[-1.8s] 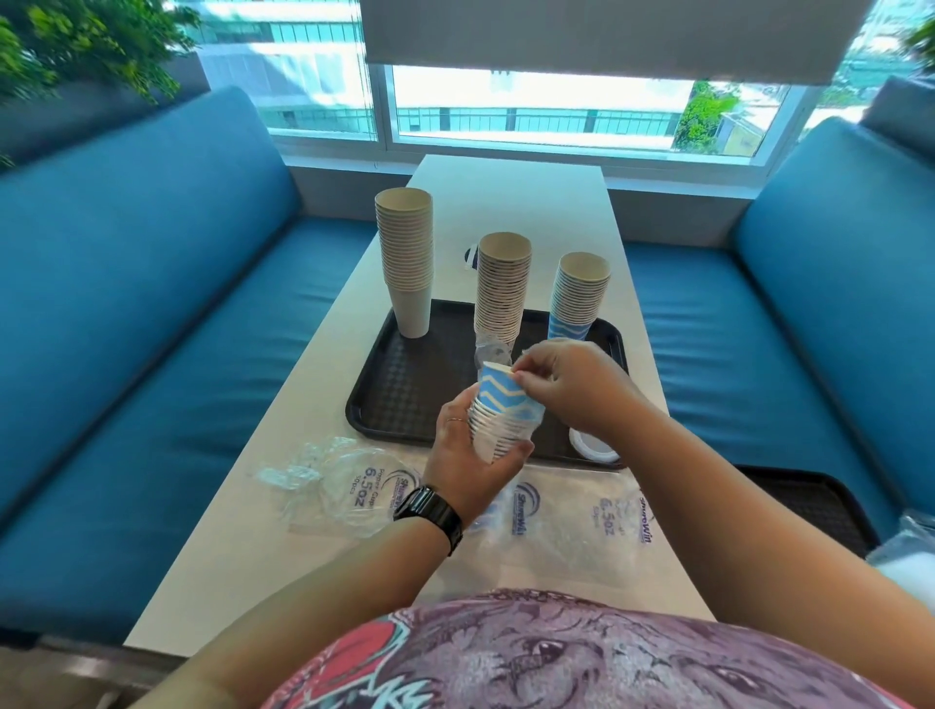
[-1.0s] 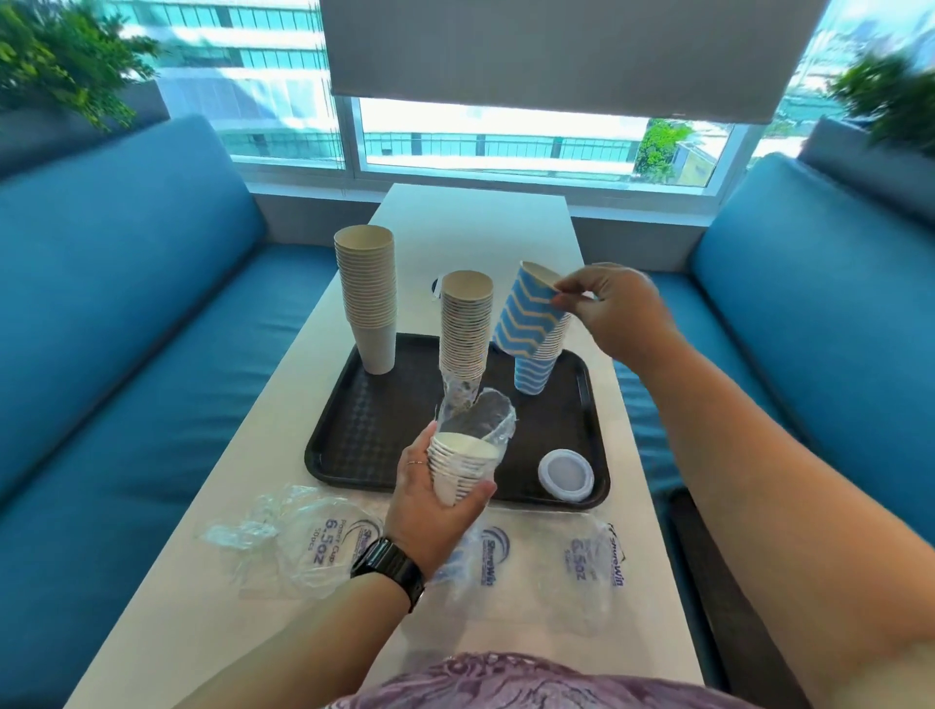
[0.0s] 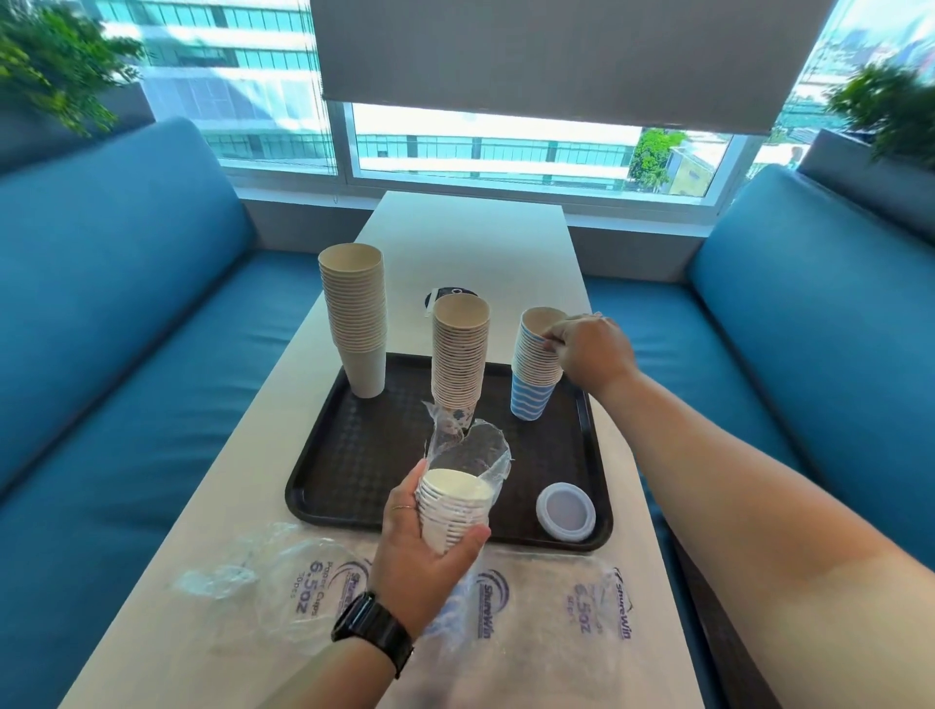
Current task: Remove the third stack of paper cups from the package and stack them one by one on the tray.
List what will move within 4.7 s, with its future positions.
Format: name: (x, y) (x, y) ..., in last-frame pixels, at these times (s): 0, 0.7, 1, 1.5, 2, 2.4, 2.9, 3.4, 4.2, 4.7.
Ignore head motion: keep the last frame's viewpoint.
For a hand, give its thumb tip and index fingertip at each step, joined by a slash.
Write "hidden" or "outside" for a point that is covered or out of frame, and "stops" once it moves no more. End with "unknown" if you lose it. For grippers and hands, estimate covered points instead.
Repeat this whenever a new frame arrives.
blue zigzag paper cup: hidden hidden hidden (452, 500) (446, 493) (447, 488) (506, 353) (547, 313) (539, 329) (542, 343)
right hand: (550, 339)/(545, 333) (469, 410)/(466, 404) (449, 489)/(445, 485) (455, 499)/(451, 504) (459, 475)/(459, 482) (472, 489)/(469, 486) (534, 330)/(527, 322) (559, 301)/(563, 301) (531, 336)/(529, 323) (449, 480)/(448, 477)

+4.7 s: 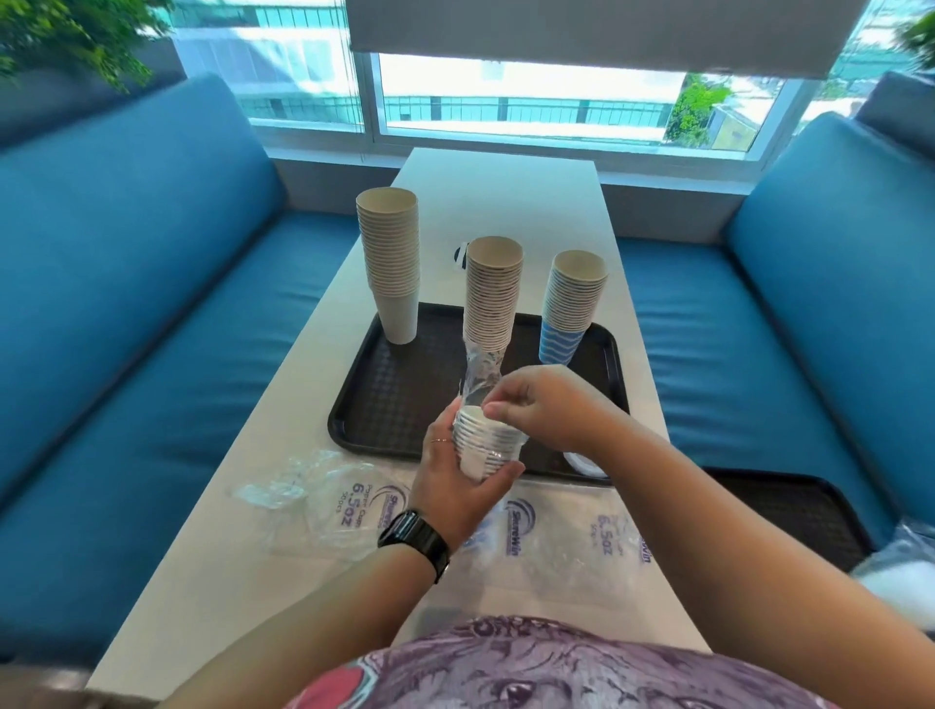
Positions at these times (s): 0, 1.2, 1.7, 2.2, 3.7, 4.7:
stack of blue zigzag paper cups in clear plastic sleeve: (486, 443) (490, 413) (496, 406) (500, 401) (490, 378) (490, 389)
left hand: (514, 470)/(457, 401) (519, 459)/(449, 372) (519, 457)/(457, 361) (508, 460)/(460, 365) (526, 401)/(461, 326) (531, 414)/(464, 333)
right hand: (483, 408)/(481, 407) (488, 435)/(489, 392) (484, 416)/(499, 388) (494, 408)/(508, 369) (504, 352)/(496, 351) (502, 356)/(508, 356)

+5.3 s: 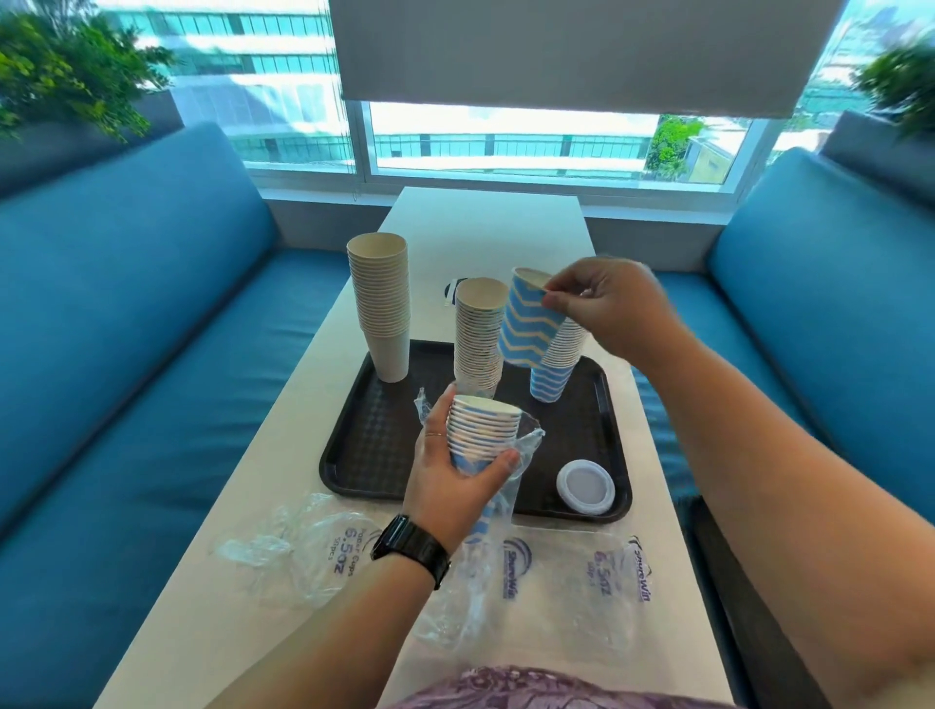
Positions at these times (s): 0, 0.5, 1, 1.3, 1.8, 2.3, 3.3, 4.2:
blue zigzag paper cup: (532, 317) (563, 288) (561, 304) (565, 308) (565, 308) (565, 308) (565, 308) hidden
blue zigzag paper cup: hidden hidden hidden hidden (475, 408) (476, 416) (480, 407) (571, 257)
left hand: (517, 455)/(454, 386) (513, 456)/(453, 393) (511, 460)/(448, 398) (512, 457)/(451, 398) (514, 457)/(449, 395) (511, 458)/(446, 396) (510, 470)/(446, 396) (504, 462)/(445, 414)
right hand: (546, 296)/(545, 289) (569, 284)/(571, 281) (576, 316)/(559, 296) (556, 328)/(545, 318) (485, 401)/(478, 399) (502, 418)/(490, 411) (507, 399)/(499, 395) (590, 240)/(586, 239)

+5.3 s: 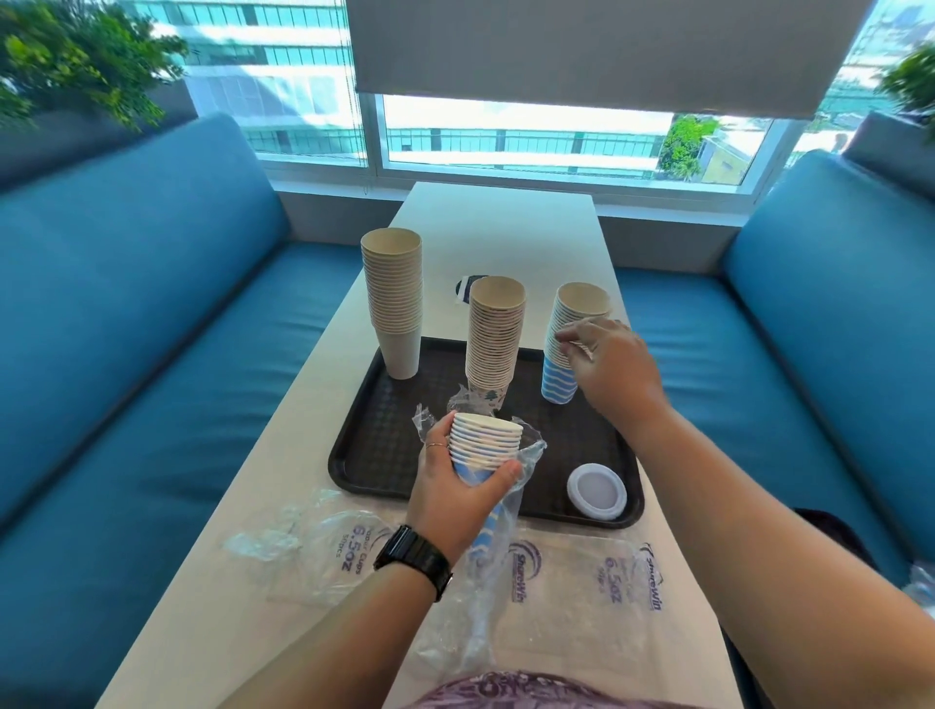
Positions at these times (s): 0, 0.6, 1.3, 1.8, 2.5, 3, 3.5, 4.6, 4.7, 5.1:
stack of blue zigzag paper cups in clear plastic sleeve: (484, 452) (485, 456) (491, 462) (487, 459) (486, 470) (482, 467) (477, 469) (486, 467) stops
blue zigzag paper cup: hidden (485, 429) (486, 434) (486, 440) (518, 385) (590, 253) (577, 298) (584, 311) stops
right hand: (568, 344)/(559, 334) (495, 445)/(494, 434) (510, 439)/(492, 429) (506, 434)/(498, 436) (544, 342)/(538, 345) (609, 225)/(605, 229) (585, 301)/(586, 302) (515, 439)/(501, 437) (517, 442)/(502, 441) (516, 453)/(503, 450)

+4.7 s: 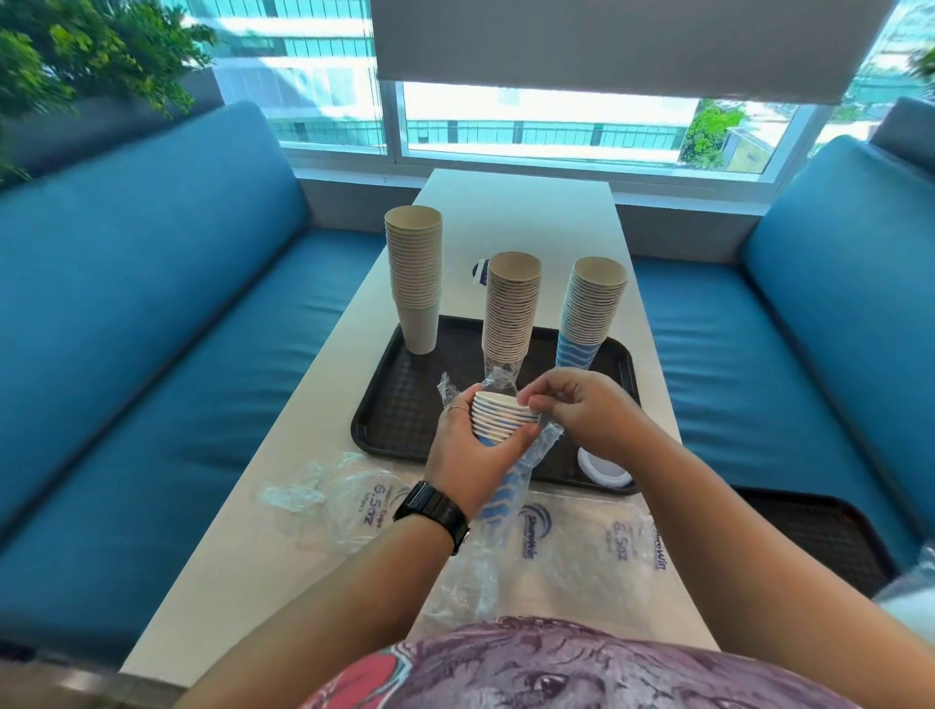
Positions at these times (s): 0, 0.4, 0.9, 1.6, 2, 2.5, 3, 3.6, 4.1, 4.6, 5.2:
stack of blue zigzag paper cups in clear plastic sleeve: (503, 428) (501, 430) (501, 436) (500, 439) (500, 435) (493, 434) (491, 435) (494, 433) (490, 438) (490, 439) (493, 448)
blue zigzag paper cup: (504, 402) (502, 404) (508, 401) (533, 362) (594, 249) (597, 259) (600, 275) stops
left hand: (531, 426)/(484, 382) (530, 428)/(479, 383) (536, 434)/(492, 394) (532, 435)/(487, 392) (527, 431)/(485, 389) (516, 427)/(473, 390) (515, 428)/(471, 391) (522, 426)/(471, 386) (516, 426)/(468, 380) (517, 418)/(464, 379) (520, 428)/(486, 399)
right hand: (532, 404)/(518, 402) (530, 414)/(518, 410) (540, 396)/(530, 398) (565, 339)/(564, 338) (621, 228)/(616, 224) (614, 261)/(607, 259) (617, 293)/(592, 263) (541, 367)/(531, 361) (523, 418)/(513, 412) (522, 415)/(515, 419) (540, 385)/(529, 386)

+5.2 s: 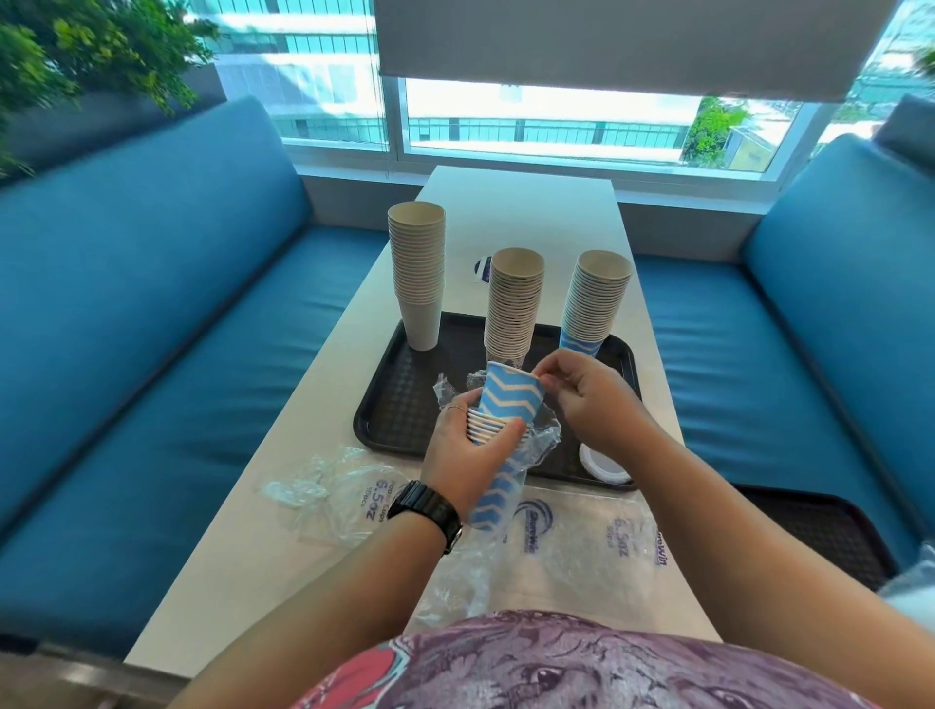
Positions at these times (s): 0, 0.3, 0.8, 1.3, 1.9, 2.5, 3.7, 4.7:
stack of blue zigzag paper cups in clear plastic sleeve: (495, 443) (492, 441) (494, 438) (492, 435) (491, 438) (493, 433) (503, 416) (501, 420)
blue zigzag paper cup: (508, 396) (510, 387) (587, 258) (607, 237) (603, 264) stops
blue zigzag paper cup: hidden hidden hidden hidden hidden (496, 409) (513, 384) (543, 328)
left hand: (522, 423)/(489, 394) (518, 419)/(482, 391) (520, 419)/(469, 389) (520, 418)/(468, 389) (515, 421)/(467, 389) (524, 415)/(471, 381) (528, 434)/(486, 368) (520, 437)/(481, 387)
right hand: (543, 381)/(532, 381) (539, 379)/(532, 377) (618, 239)/(614, 229) (619, 227)/(613, 224) (612, 278)/(599, 266) (547, 363)/(537, 356) (528, 383)/(517, 389) (572, 291)/(565, 301)

